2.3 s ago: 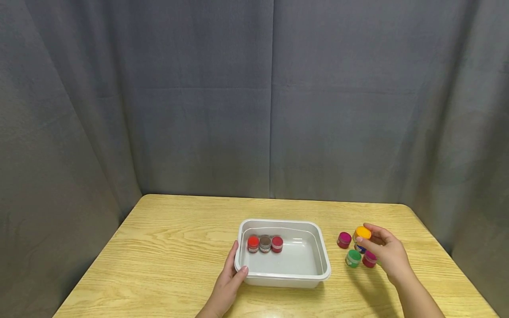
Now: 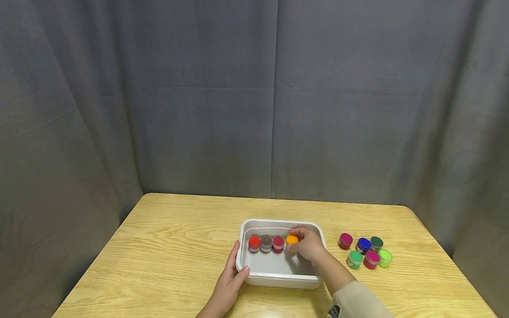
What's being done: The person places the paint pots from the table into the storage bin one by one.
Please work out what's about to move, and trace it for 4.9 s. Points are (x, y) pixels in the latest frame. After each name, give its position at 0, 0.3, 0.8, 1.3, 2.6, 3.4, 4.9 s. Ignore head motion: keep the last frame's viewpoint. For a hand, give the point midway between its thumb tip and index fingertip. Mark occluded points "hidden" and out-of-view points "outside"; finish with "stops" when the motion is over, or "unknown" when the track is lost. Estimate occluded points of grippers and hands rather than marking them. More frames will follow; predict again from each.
right hand: (288, 236) (287, 238) (286, 239) (288, 235) (322, 222) (364, 227) (376, 247)

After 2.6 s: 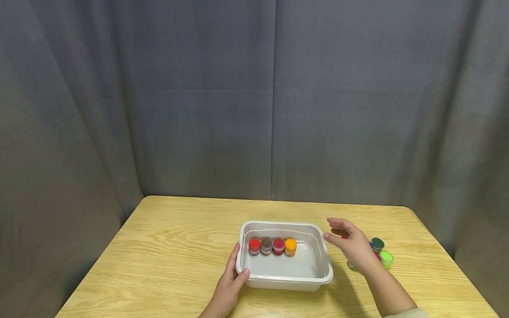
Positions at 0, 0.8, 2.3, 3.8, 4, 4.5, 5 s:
lime green paint pot: (386, 260) (386, 260) (386, 259) (383, 246) (379, 243) (363, 239) (346, 237)
right hand: (323, 223) (365, 229) (377, 248) (377, 234) (371, 233) (356, 229) (339, 228)

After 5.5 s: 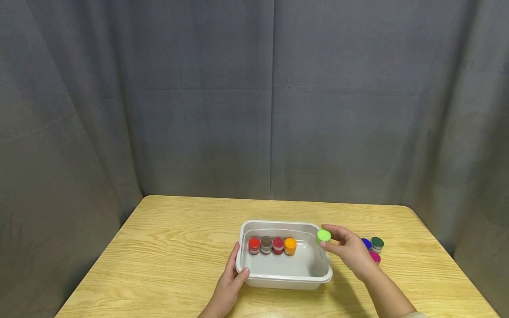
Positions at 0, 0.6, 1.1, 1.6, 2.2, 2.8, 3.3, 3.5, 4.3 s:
lime green paint pot: (323, 238) (299, 240) (280, 244) (266, 248) (258, 253) (255, 254) stops
right hand: (318, 230) (296, 232) (279, 237) (264, 242) (256, 248) (254, 250) (253, 250) (253, 250) (267, 238)

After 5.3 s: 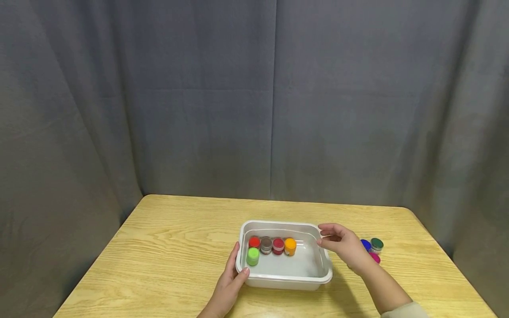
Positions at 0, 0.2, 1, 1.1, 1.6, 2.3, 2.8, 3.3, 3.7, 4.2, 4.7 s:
magenta paint pot: (375, 259) (375, 259) (375, 259) (375, 259) (375, 259) (372, 260) (373, 256) (366, 248) (356, 241) (335, 237) (311, 236)
right hand: (315, 230) (326, 232) (359, 239) (361, 241) (364, 247) (363, 249) (365, 246) (358, 238) (348, 233) (328, 229) (306, 228)

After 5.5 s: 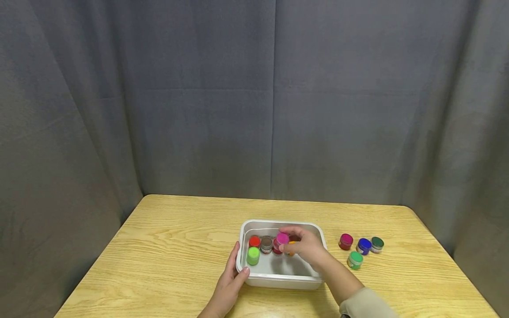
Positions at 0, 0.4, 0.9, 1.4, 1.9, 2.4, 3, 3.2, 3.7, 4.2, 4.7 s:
magenta paint pot: (282, 241) (273, 246) (269, 251) (267, 253) stops
right hand: (279, 235) (271, 241) (266, 245) (264, 248) (264, 249) (265, 247) (277, 239) (283, 236) (304, 230) (327, 231) (344, 238)

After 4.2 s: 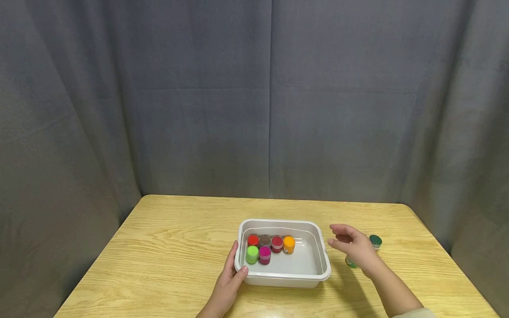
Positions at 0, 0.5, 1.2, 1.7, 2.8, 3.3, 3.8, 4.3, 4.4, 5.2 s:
mint green paint pot: (351, 262) (351, 262) (351, 262) (354, 258) (349, 245) (337, 235) (318, 230) (299, 233) (296, 235) (281, 245)
right hand: (326, 230) (342, 236) (347, 244) (346, 247) (342, 237) (331, 228) (313, 224) (295, 227) (291, 228) (279, 240)

